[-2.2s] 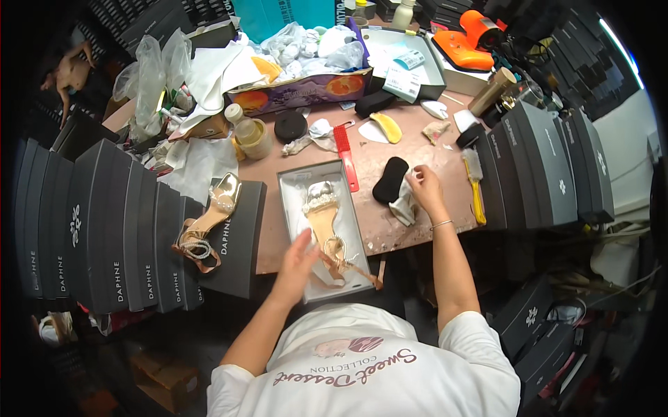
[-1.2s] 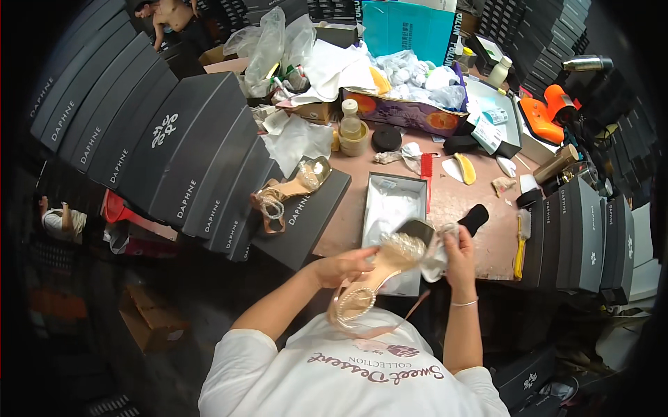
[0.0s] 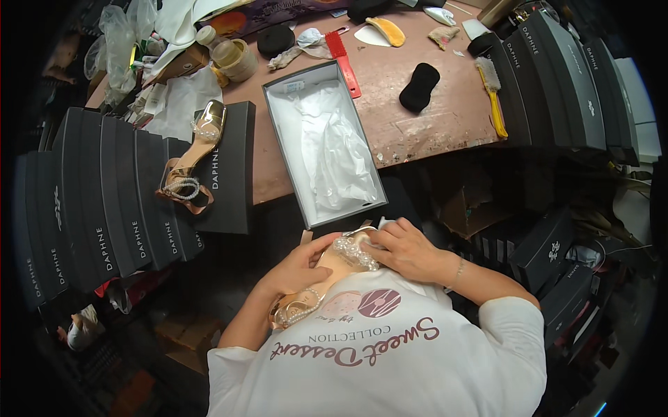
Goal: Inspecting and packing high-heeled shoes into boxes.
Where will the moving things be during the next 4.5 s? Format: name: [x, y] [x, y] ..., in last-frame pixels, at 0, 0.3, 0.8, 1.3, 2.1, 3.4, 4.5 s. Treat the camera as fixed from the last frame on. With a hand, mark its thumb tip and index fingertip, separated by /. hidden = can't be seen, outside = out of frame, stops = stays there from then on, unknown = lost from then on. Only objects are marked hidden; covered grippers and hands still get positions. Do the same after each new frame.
gold high-heeled sandal with pearl straps: [332, 271] [332, 271] [333, 269] [331, 275] [331, 272] [282, 211] [284, 159]
small white wiping cloth: [380, 227] [376, 222] [379, 242] [359, 237] [367, 217] [392, 47] [381, 43]
left hand: [332, 274]/[344, 235] [331, 275]/[344, 236] [332, 274]/[347, 233] [328, 278]/[341, 258] [329, 278]/[337, 256] [289, 198]/[278, 171] [296, 169]/[260, 131]
right hand: [384, 259]/[366, 245] [382, 251]/[366, 240] [388, 258]/[372, 248] [373, 254]/[360, 248] [378, 228]/[365, 218] [380, 70]/[387, 33] [333, 218]/[323, 148]

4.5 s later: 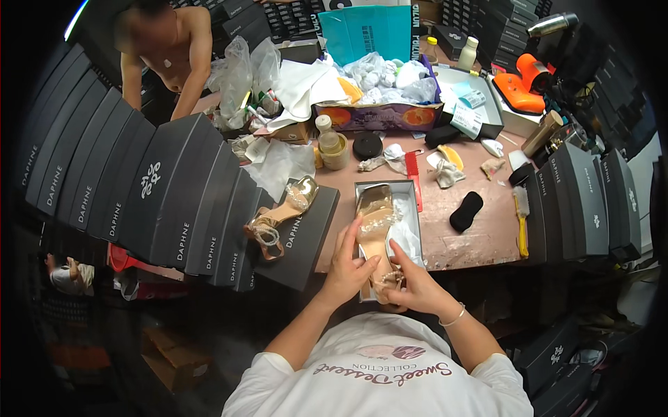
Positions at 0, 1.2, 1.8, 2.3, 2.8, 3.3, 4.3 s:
gold high-heeled sandal with pearl straps: [377, 242] [431, 241] [447, 230] stops
gold high-heeled sandal with pearl straps: [283, 213] [307, 215] [342, 232] [365, 278] [407, 253] [405, 254] [388, 236]
left hand: [372, 253]/[356, 217] [302, 239]/[317, 230] [361, 237]/[344, 200] [359, 281]/[378, 266] [380, 253]/[385, 244] [274, 237]/[293, 227] [380, 280]/[384, 265]
right hand: [387, 295]/[393, 243] [445, 281]/[441, 247] [417, 255]/[426, 218] [392, 306]/[394, 268] [432, 289]/[431, 260] [441, 265]/[434, 241] [400, 284]/[398, 281]

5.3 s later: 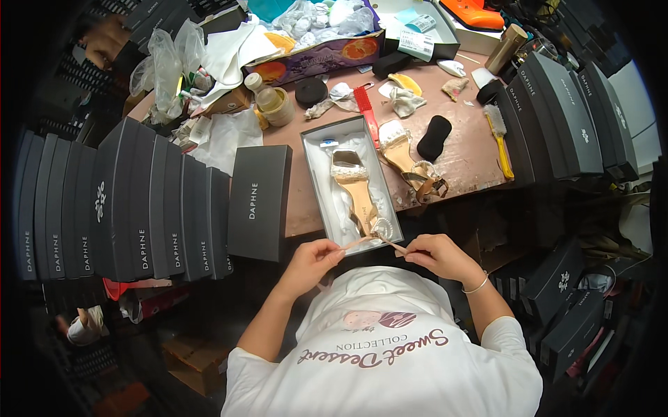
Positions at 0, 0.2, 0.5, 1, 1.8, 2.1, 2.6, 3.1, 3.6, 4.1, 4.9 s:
left hand: [343, 253]/[344, 251] [338, 231]/[345, 226] [364, 227]/[371, 214] [364, 238]/[368, 230] [361, 227]/[364, 223] [361, 226]/[365, 223] [356, 222]/[361, 216] [363, 222]/[373, 214] [357, 220]/[368, 211] [357, 222]/[358, 197] [358, 217]/[356, 207]
right hand: [408, 259]/[406, 255] [403, 257]/[395, 254] [386, 253]/[382, 244] [368, 236]/[366, 222] [376, 219]/[376, 212] [374, 221]/[371, 213] [375, 208]/[375, 204] [377, 221]/[377, 217] [373, 234]/[372, 226] [363, 220]/[362, 211] [368, 209]/[366, 213]

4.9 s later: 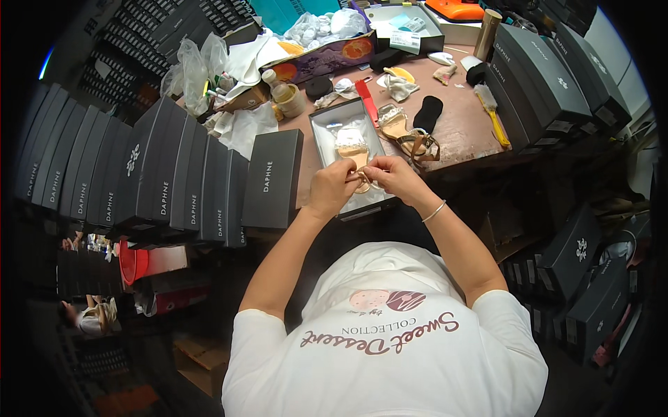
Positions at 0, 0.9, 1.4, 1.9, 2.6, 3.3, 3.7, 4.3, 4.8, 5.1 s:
gold high-heeled sandal with pearl straps: [355, 158] [355, 160] [364, 157] [377, 149] [380, 145] [368, 151] [360, 162] [359, 162] [382, 132] [386, 143]
thin white shoe dust bag: [335, 156] [335, 156] [335, 156] [358, 165] [355, 162] [346, 166] [346, 166] [346, 166] [362, 167] [332, 161]
small white packet with blue label: [334, 126] [334, 126] [334, 126] [334, 126] [334, 126] [333, 138] [314, 94] [287, 37] [297, 49] [297, 49]
left hand: [358, 178]/[356, 169] [342, 206]/[337, 188] [342, 198]/[337, 186] [362, 206]/[364, 193] [352, 186]/[352, 161] [332, 150]/[335, 147] [332, 149]/[334, 148] [303, 56]/[301, 46] [364, 173]/[350, 148] [318, 160]/[323, 152]
right hand: [366, 169]/[366, 175] [391, 175]/[397, 157] [367, 183]/[366, 164] [387, 170]/[382, 146] [385, 173]/[383, 148] [375, 183]/[374, 160] [359, 192]/[361, 172] [362, 194]/[361, 172] [394, 148]/[388, 134] [407, 145]/[391, 136]

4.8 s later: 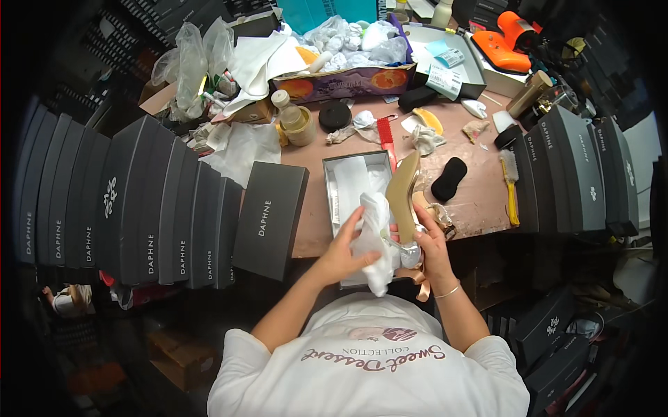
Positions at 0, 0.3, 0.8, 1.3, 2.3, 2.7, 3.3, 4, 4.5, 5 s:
gold high-heeled sandal with pearl straps: [434, 212] [434, 212] [434, 212] [434, 212] [434, 212] [434, 212] [434, 212] [332, 234] [317, 246] [324, 252]
gold high-heeled sandal with pearl straps: [404, 208] [406, 223] [397, 235] [399, 258] [365, 215] [365, 227] [368, 242] hidden hidden hidden
thin white shoe dust bag: [374, 240] [341, 226] [348, 219] [397, 205] [363, 207] [362, 222] [361, 228] [366, 216] [366, 237] [367, 245]
left hand: [375, 249]/[363, 210] [327, 223]/[332, 209] [317, 203]/[313, 191] [364, 199]/[367, 173] [367, 293]/[379, 282] [362, 307]/[380, 286] [354, 255]/[364, 245] [330, 230]/[342, 222] [318, 246]/[324, 240] [321, 256]/[329, 244]
right hand: [413, 233]/[408, 205] [428, 234]/[410, 209] [422, 242]/[404, 219] [430, 268]/[406, 239] [351, 256]/[349, 232] [352, 250]/[349, 232] [438, 244]/[456, 220] [360, 287]/[359, 249] [357, 220]/[357, 214] [348, 209]/[344, 191]

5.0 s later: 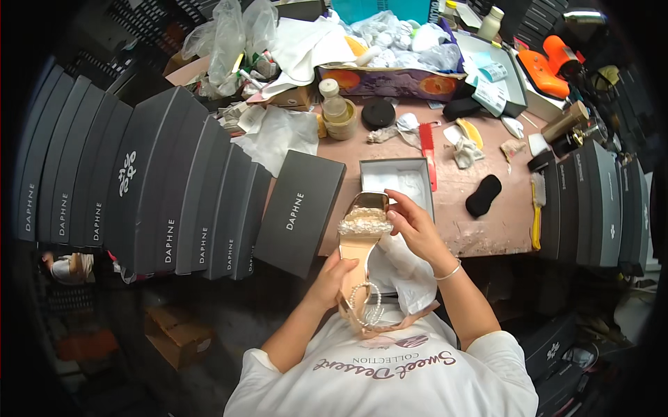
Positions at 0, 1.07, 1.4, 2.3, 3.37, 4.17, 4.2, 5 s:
gold high-heeled sandal with pearl straps: [358, 255] [421, 225] [402, 208] hidden [400, 209] [402, 211] [401, 211] [399, 203]
left hand: [354, 259]/[362, 247] [395, 250]/[386, 221] [305, 175]/[302, 164] [292, 148]/[277, 144] [276, 54]/[263, 61] [271, 95]/[254, 95] [271, 95]/[255, 95] [294, 141]/[287, 133]
right hand: [388, 214]/[385, 195] [419, 198]/[428, 167] [394, 221]/[394, 198] unknown

